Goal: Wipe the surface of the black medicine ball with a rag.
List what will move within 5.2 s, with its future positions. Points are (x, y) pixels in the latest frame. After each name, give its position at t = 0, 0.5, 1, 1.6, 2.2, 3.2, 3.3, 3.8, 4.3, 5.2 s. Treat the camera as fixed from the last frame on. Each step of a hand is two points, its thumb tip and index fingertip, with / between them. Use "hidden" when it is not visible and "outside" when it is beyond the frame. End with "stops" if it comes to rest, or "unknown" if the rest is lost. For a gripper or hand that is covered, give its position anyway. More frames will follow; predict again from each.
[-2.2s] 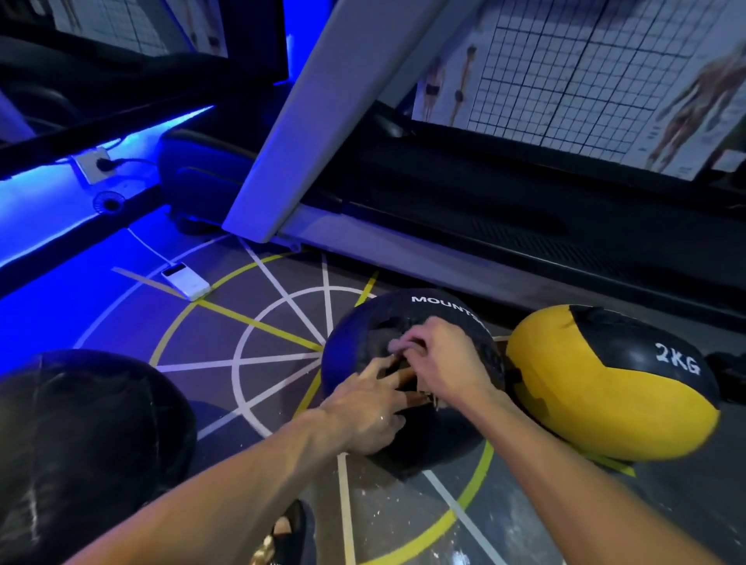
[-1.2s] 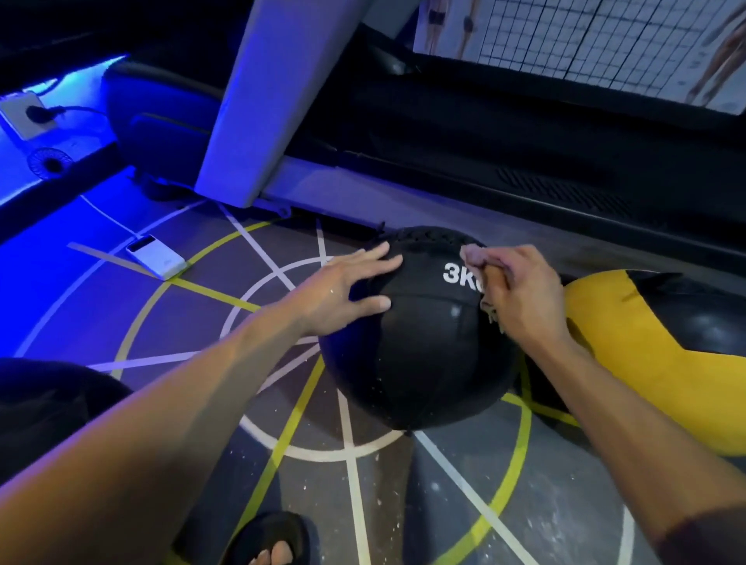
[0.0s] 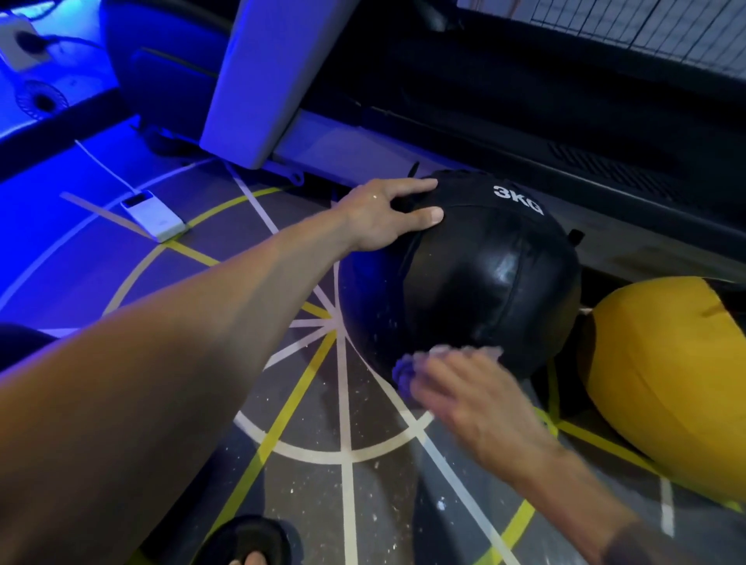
black 3KG medicine ball: (460, 280) (460, 284) (462, 286) (465, 289) (462, 277) (449, 279) (445, 277) (428, 263) (432, 252) (406, 243)
small pinkish rag: (422, 366) (398, 379) (376, 355) (384, 358) (404, 364) (483, 268) (516, 280) (513, 244) (456, 327) (486, 284)
left hand: (442, 212)/(435, 181) (444, 207)/(441, 185) (396, 137)/(430, 193) (409, 171)/(429, 200) (432, 220)/(418, 181) (412, 206)/(409, 179) (401, 204)/(400, 179) (437, 230)/(441, 160) (429, 221)/(424, 159) (382, 208)/(373, 152)
right hand: (440, 398)/(412, 381) (398, 418)/(394, 405) (385, 391)/(377, 371) (391, 404)/(384, 384) (425, 416)/(397, 379) (503, 274)/(488, 250) (546, 288)/(531, 265) (526, 256)/(519, 230) (449, 346)/(440, 335) (491, 289)/(490, 295)

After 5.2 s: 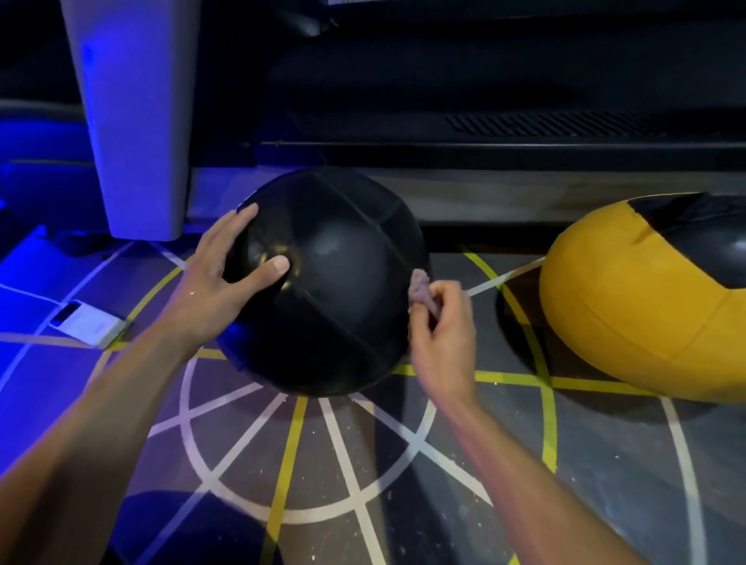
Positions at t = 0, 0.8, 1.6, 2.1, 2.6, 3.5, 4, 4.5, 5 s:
black 3KG medicine ball: (324, 282) (310, 296) (271, 316) (263, 317) (261, 304) (240, 354) (223, 403) (247, 404) (253, 424)
small pinkish rag: (421, 291) (365, 333) (395, 300) (362, 285) (400, 312) (330, 330) (376, 356) (302, 289) (183, 347)
left hand: (281, 262)/(258, 203) (254, 311)/(226, 243) (262, 323)/(234, 253) (261, 324)/(233, 257) (262, 281)/(238, 220) (242, 414)/(210, 347) (129, 339)/(116, 305) (146, 310)/(149, 334) (169, 348)/(174, 351)
right hand: (428, 294)/(428, 301) (368, 331)/(368, 321) (399, 287)/(396, 293) (380, 273)/(371, 270) (403, 298)/(405, 306) (340, 336)/(331, 334) (377, 352)/(369, 359) (317, 297)/(284, 291) (197, 357)/(174, 362)

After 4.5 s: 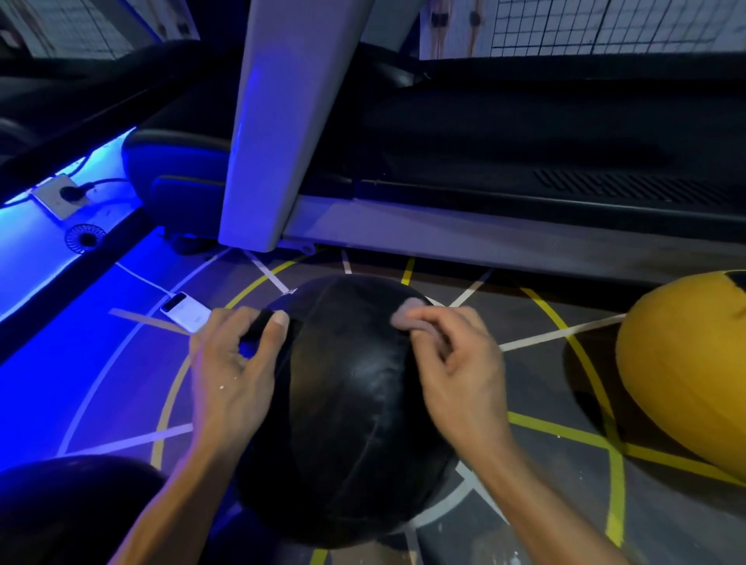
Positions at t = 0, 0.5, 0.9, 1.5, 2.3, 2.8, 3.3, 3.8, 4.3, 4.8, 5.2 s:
black 3KG medicine ball: (347, 408) (362, 426) (361, 432) (362, 436) (364, 417) (366, 398) (421, 414) (481, 361) (464, 333) (447, 339) (433, 350)
small pinkish rag: (411, 317) (322, 350) (391, 307) (345, 341) (382, 549) (441, 435) (538, 435) (621, 435) (589, 387) (482, 337) (554, 361)
left hand: (281, 315)/(281, 334) (304, 349)/(307, 352) (312, 365)/(321, 362) (325, 371)/(331, 363) (322, 323)/(329, 325) (311, 292)/(315, 293) (441, 311)/(428, 308) (404, 273)/(394, 258) (432, 276)/(425, 236) (407, 319)/(385, 255) (395, 351)/(366, 281)
right hand: (422, 326)/(399, 316) (333, 361)/(313, 362) (393, 287)/(383, 288) (363, 336)/(343, 335) (387, 559)/(385, 559) (456, 440)/(442, 425) (520, 471)/(516, 460) (631, 415)/(618, 412) (601, 369)/(599, 365) (482, 354)/(482, 340) (553, 348)/(550, 343)

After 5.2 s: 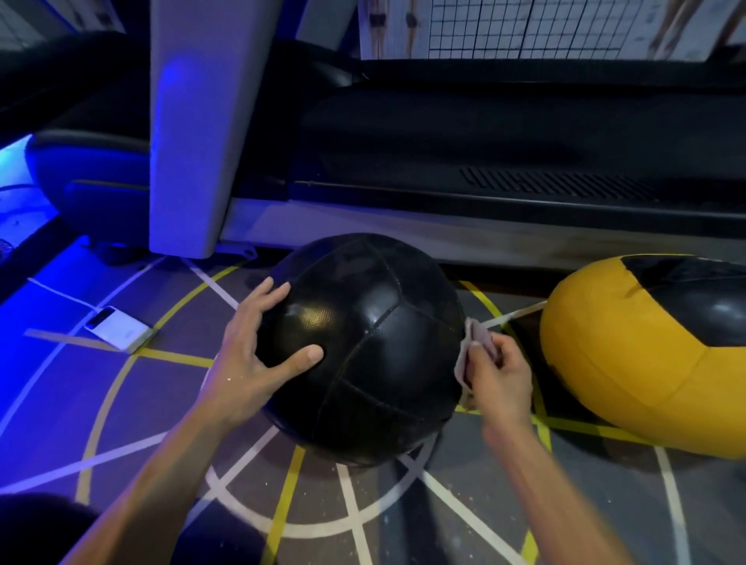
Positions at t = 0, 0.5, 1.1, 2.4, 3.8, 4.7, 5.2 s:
black 3KG medicine ball: (359, 348) (340, 360) (326, 382) (321, 386) (329, 400) (338, 380) (344, 330)
small pinkish rag: (473, 350) (448, 321) (435, 325) (313, 455) (324, 355) (393, 411) (416, 413)
left hand: (315, 353)/(288, 285) (279, 397)/(253, 324) (276, 417)/(242, 323) (277, 403)/(245, 316) (306, 439)/(271, 338) (294, 380)/(268, 305) (306, 255)/(281, 230)
right hand: (473, 337)/(469, 333) (453, 311)/(446, 311) (433, 314)/(427, 316) (337, 461)/(313, 478) (350, 342)/(329, 358) (410, 416)/(388, 412) (429, 432)/(413, 418)

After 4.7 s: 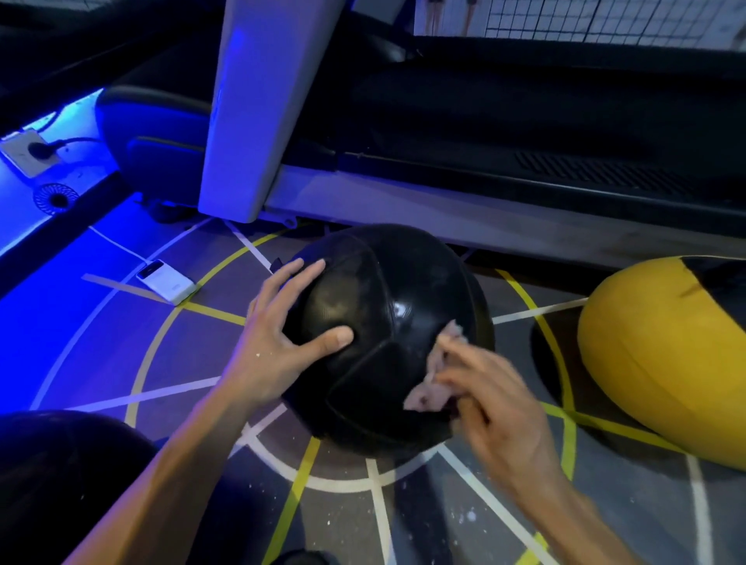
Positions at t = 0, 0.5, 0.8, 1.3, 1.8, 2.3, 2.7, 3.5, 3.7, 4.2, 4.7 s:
black 3KG medicine ball: (385, 340) (389, 297) (387, 285) (350, 300) (350, 304) (361, 290) (379, 277) (399, 274) (404, 273) stops
small pinkish rag: (436, 375) (451, 385) (492, 376) (440, 348) (455, 318) (464, 333) (412, 317) (488, 288) (412, 297) (445, 321) (457, 315)
left hand: (346, 333)/(323, 262) (361, 220)/(335, 195) (380, 283)/(372, 221) (321, 295)/(293, 240) (332, 301)/(304, 251) (304, 272)/(283, 235) (343, 239)/(322, 205) (389, 248)/(374, 205) (393, 245)/(379, 201) (395, 236)/(381, 195) (393, 234)/(378, 194)
right hand: (453, 382)/(431, 375) (461, 405)/(449, 388) (509, 366)/(505, 359) (451, 322)/(448, 327) (461, 303)/(457, 304) (469, 322)/(467, 323) (416, 315)/(417, 305) (487, 275)/(483, 279) (415, 308)/(409, 294) (446, 335)/(447, 329) (453, 319)/(454, 320)

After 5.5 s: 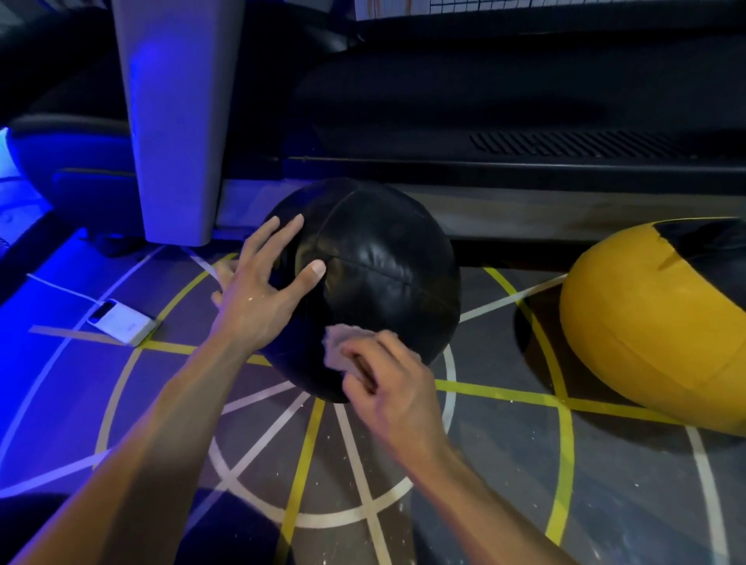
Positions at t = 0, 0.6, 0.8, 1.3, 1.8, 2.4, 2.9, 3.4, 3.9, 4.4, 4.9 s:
black 3KG medicine ball: (354, 289) (272, 314) (273, 309) (274, 313) (236, 332) (207, 350) (200, 383) (186, 406) (187, 412) (208, 404) (396, 276)
small pinkish rag: (345, 347) (403, 368) (333, 358) (379, 319) (366, 358) (338, 343) (331, 314) (275, 319) (366, 387) (373, 403) (538, 255)
left hand: (320, 263)/(301, 217) (225, 359)/(186, 284) (247, 341)/(205, 270) (248, 359)/(206, 284) (167, 415)/(126, 339) (215, 348)/(176, 281) (223, 436)/(174, 358) (210, 470)/(175, 405) (35, 404)/(15, 361) (30, 426)/(71, 330) (278, 337)/(285, 291)
right hand: (348, 365)/(341, 347) (411, 351)/(410, 353) (325, 359)/(321, 358) (377, 330)/(377, 327) (364, 365)/(365, 369) (337, 306)/(336, 320) (328, 296)/(328, 311) (286, 306)/(274, 311) (370, 381)/(366, 396) (380, 375)/(363, 379) (530, 195)/(530, 224)

